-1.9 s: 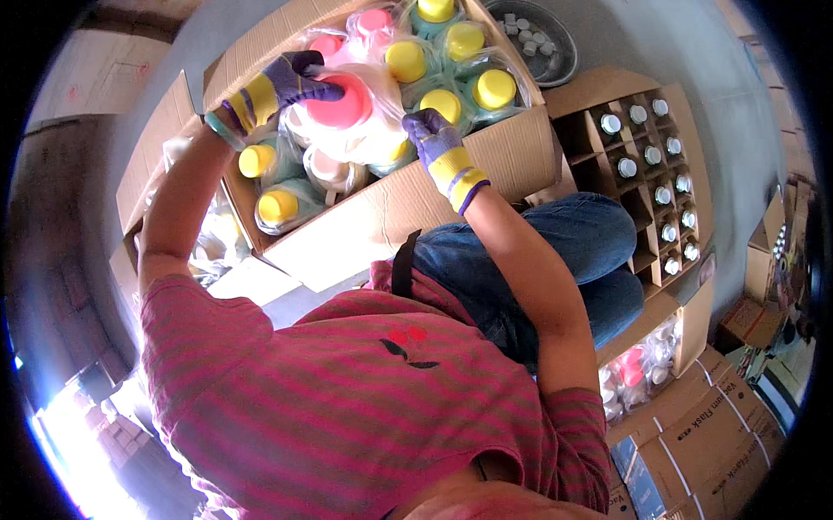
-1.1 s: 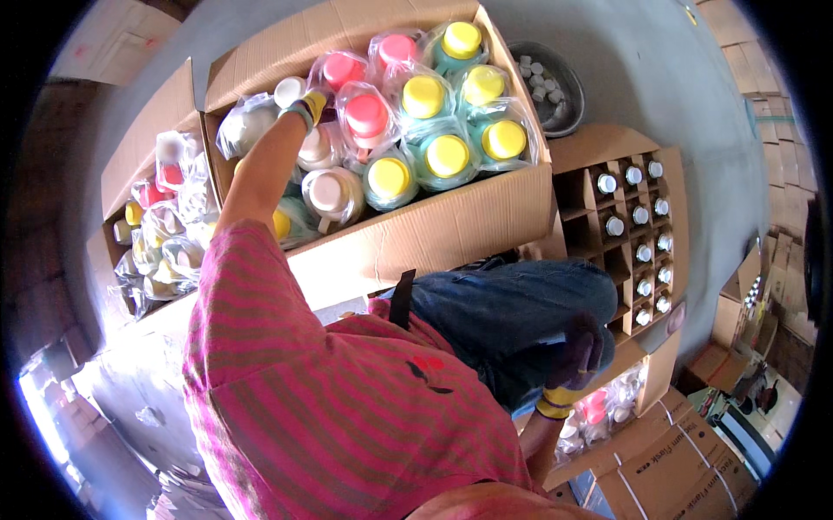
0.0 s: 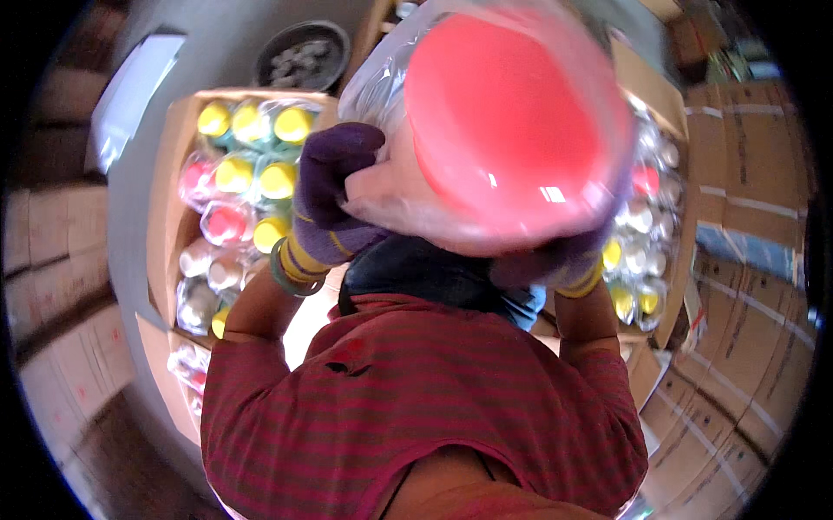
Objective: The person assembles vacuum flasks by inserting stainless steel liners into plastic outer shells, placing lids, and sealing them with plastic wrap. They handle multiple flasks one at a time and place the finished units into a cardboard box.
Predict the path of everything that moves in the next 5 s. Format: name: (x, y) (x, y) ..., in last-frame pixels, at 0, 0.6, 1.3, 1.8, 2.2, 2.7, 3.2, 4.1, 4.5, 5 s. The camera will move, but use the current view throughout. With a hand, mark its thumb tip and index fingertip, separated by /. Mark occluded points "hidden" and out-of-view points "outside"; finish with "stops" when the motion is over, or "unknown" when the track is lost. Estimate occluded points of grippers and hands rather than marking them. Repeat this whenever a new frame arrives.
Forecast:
pink plastic flask shell: (449, 149) (539, 196) (524, 185) (524, 205) (531, 204) (527, 208) (514, 230) (525, 213) stops
red flask cup cap: (508, 117) (627, 246) (476, 262) (494, 280) (505, 275) hidden hidden hidden hidden hidden
red flask base with black center: hidden hidden (553, 115) (533, 132) (542, 142) (542, 152) (536, 162) (537, 39) (531, 42) (544, 78)
clear plastic bag: (475, 130) (472, 152) (558, 118) (525, 251) (570, 256) stops
left hand: (402, 225)/(353, 136) (475, 216)/(471, 161) (519, 120)/(540, 84) (503, 93)/(520, 64) (514, 83)/(534, 96) (523, 244)/(559, 188) (523, 271)/(572, 212) (516, 16)/(521, 15) (517, 22)/(512, 11) (478, 108)/(489, 91)
right hand: (478, 280)/(539, 97) (687, 296)/(712, 231) (487, 313)/(469, 295) (545, 209)/(525, 189) (566, 215)/(575, 144) (625, 173)/(606, 136) (605, 163)/(582, 138) (576, 79)/(569, 50) (551, 54)/(568, 19) (540, 96)/(545, 72)

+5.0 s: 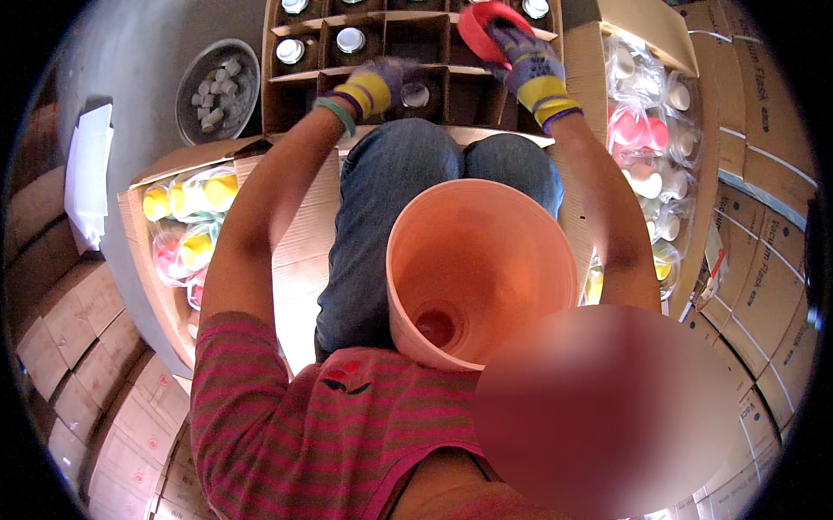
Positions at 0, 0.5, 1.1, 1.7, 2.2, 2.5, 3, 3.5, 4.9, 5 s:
pink plastic flask shell: (479, 276) (479, 276) (479, 276) (464, 301) (458, 290) (467, 293) (472, 294) (491, 306) (483, 325) (481, 322)
red flask base with black center: (492, 31) (514, 63) stops
shiny silver flask liner with white stopper: (414, 95) (424, 70) (512, 171) (494, 269) (485, 234) (489, 262) (492, 259) (500, 295) (496, 298) (492, 294)
left hand: (415, 94)/(424, 66) (423, 70)/(412, 24) (366, 167)/(315, 27) (405, 250)/(443, 191) (438, 317)/(390, 139) (449, 321)/(416, 150) (452, 335)/(429, 145) (476, 351)/(490, 225) (465, 392)/(494, 245) (462, 381)/(490, 251)
right hand: (492, 58)/(491, 24) (514, 78)/(505, 74) (562, 198)/(588, 62) (542, 264)/(485, 191) (491, 233)/(509, 184) (522, 258)/(466, 221) (521, 271)/(467, 216) (552, 295)/(505, 278) (535, 323)/(486, 309) (540, 320)/(493, 305)

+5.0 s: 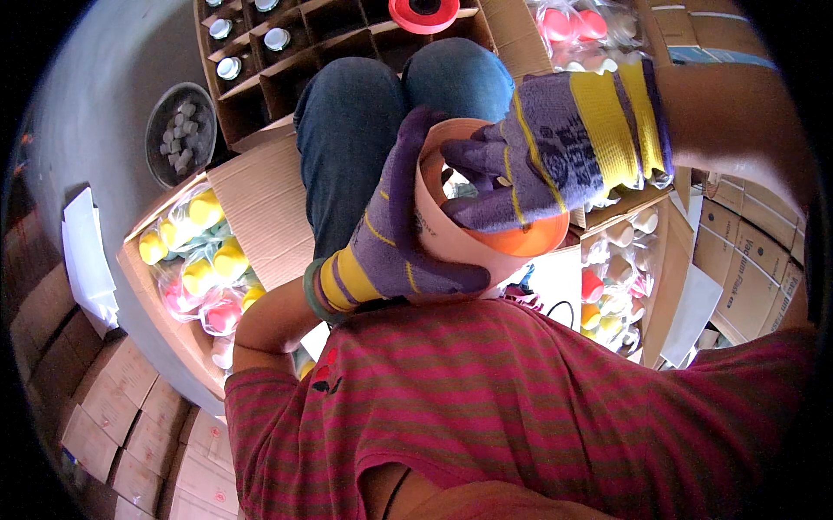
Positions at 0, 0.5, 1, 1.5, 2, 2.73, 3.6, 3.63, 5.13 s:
pink plastic flask shell: (476, 238) (431, 209) (503, 131) (582, 98) (581, 132) (558, 149) (534, 206) (535, 204) (489, 164)
red flask cup cap: hidden hidden (389, 228) (418, 228) hidden hidden hidden hidden hidden
shiny silver flask liner with white stopper: (463, 186) (428, 132) (598, 10) (544, 85) (569, 119) (566, 116) (535, 202) (534, 202) (371, 147)
left hand: (464, 290)/(428, 124) (414, 204)/(356, 84) (418, 286)/(366, 218) (414, 272)/(407, 209) (533, 267)/(469, 97) (503, 330)/(394, 116) (501, 352)/(451, 69) (500, 354)/(444, 67) (431, 416)/(142, 351)
right hand: (522, 192)/(462, 188) (501, 207)/(423, 110) (610, 126)/(609, 75) (667, 127)/(633, 95) (615, 164)/(595, 134) (578, 146)/(548, 112) (538, 120)/(499, 84) (537, 119)/(497, 83) (622, 160)/(546, 122)

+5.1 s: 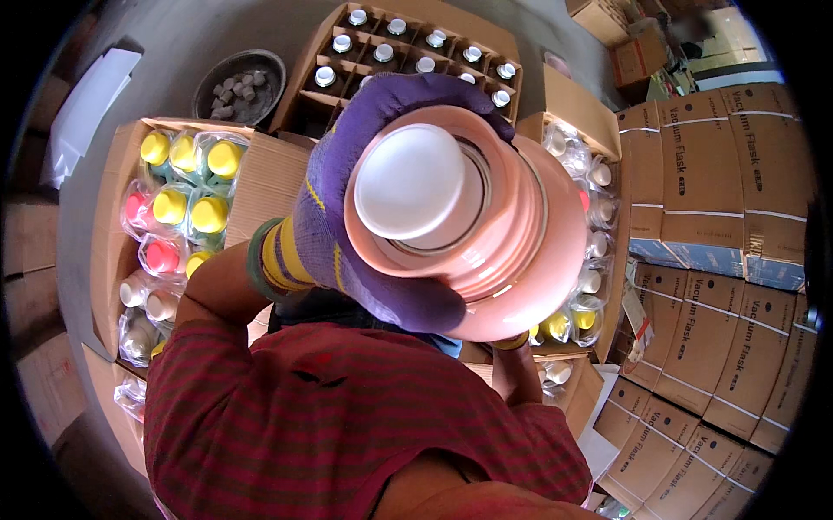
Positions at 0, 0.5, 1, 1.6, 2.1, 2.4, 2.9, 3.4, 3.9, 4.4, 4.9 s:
pink plastic flask shell: (488, 227) (471, 235) (469, 182) (555, 210) (522, 209) (454, 203) (436, 234) stops
red flask cup cap: hidden hidden (402, 285) (412, 287) (416, 225) (407, 278) (408, 301) hidden hidden hidden hidden
red flask base with black center: (478, 128) (478, 128) (478, 128) (478, 128) (478, 128) (478, 128) (478, 128) (464, 128) (493, 70) (496, 52) (528, 78)
shiny silver flask liner with white stopper: (416, 186) (392, 202) (372, 129) (475, 173) (480, 157) (483, 144) (444, 196) stops
left hand: (432, 324)/(473, 101) (393, 312)/(443, 131) (410, 186)/(390, 98) (410, 316)/(427, 271) (417, 260)/(398, 185) (396, 300)/(382, 240) (340, 169)/(354, 170) (406, 94)/(410, 87) (480, 94)/(482, 59) (479, 71)/(486, 35) (489, 74)/(521, 36)
right hand: (562, 284)/(516, 245) (576, 277)/(522, 238) (599, 281)/(539, 224) (612, 254)/(603, 245) (592, 234)/(594, 218) (538, 202)/(526, 181) (515, 186)/(492, 174) (470, 128)/(475, 133) (497, 86)/(518, 74) (525, 118)/(534, 93) (574, 104)/(565, 78)

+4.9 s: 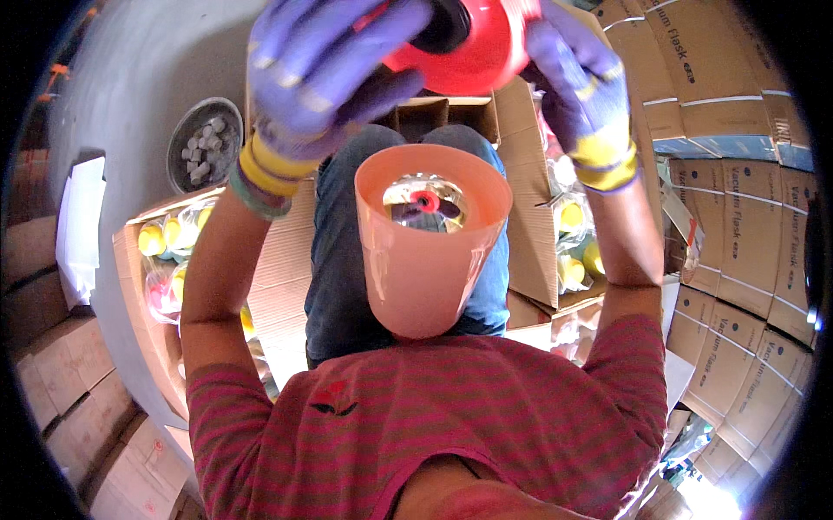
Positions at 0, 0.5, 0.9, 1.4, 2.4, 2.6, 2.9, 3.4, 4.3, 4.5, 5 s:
pink plastic flask shell: (427, 253) (427, 253) (432, 274) (431, 271) (427, 270) (429, 271) (425, 271) (428, 274) (416, 272) (426, 277) (415, 286)
red flask base with black center: (449, 32) (431, 172) (449, 176) (453, 172) (443, 171) (444, 175) (436, 170) (442, 172) (415, 169) (446, 185) (427, 186)
left hand: (395, 51)/outside (357, 124)/(424, 132) (394, 154)/(432, 149) (374, 155)/(413, 139) (390, 129)/(433, 111) (385, 153)/(424, 133) (369, 164)/(395, 127) (389, 120)/(427, 91) (380, 152)/(423, 120) (397, 170)/(441, 141) (398, 142)/(438, 111)
right hand: (526, 41)/(502, 7) (520, 227)/(485, 164) (536, 190)/(485, 156) (579, 218)/(485, 138) (519, 183)/(476, 137) (503, 174)/(464, 144) (493, 166)/(462, 141) (526, 158)/(486, 133) (517, 201)/(456, 162) (509, 162)/(459, 143) (490, 249)/(440, 187)

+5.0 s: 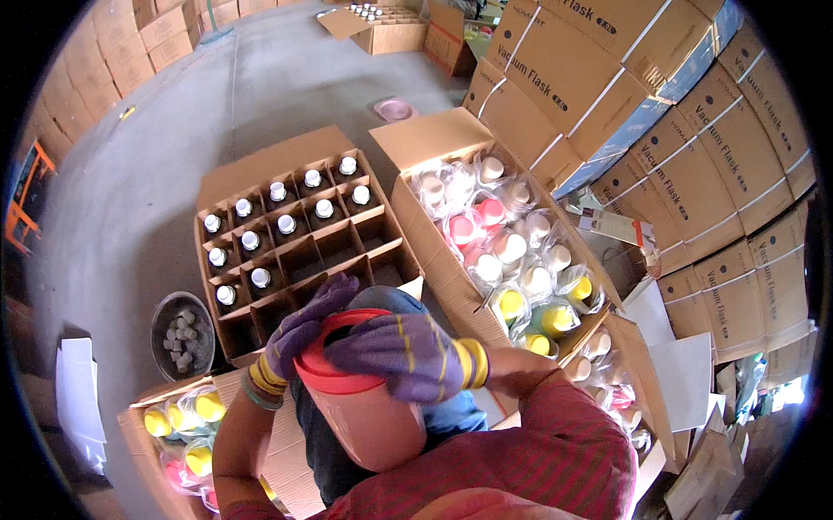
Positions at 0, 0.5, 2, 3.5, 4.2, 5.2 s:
pink plastic flask shell: (374, 422) (373, 425) (367, 419) (355, 435) (345, 434) (346, 432)
red flask base with black center: (349, 351) (348, 357) (355, 356) (348, 370) (325, 374) (328, 372)
left hand: (315, 329)/(342, 291) (303, 328)/(328, 291) (351, 386)/(355, 367) (322, 355)/(325, 355) (294, 339)/(302, 352) (295, 344)/(305, 349)
right hand: (399, 383)/(354, 351) (415, 382)/(367, 358) (369, 336)/(332, 327) (391, 369)/(337, 331) (365, 408)/(332, 349) (365, 398)/(336, 340)

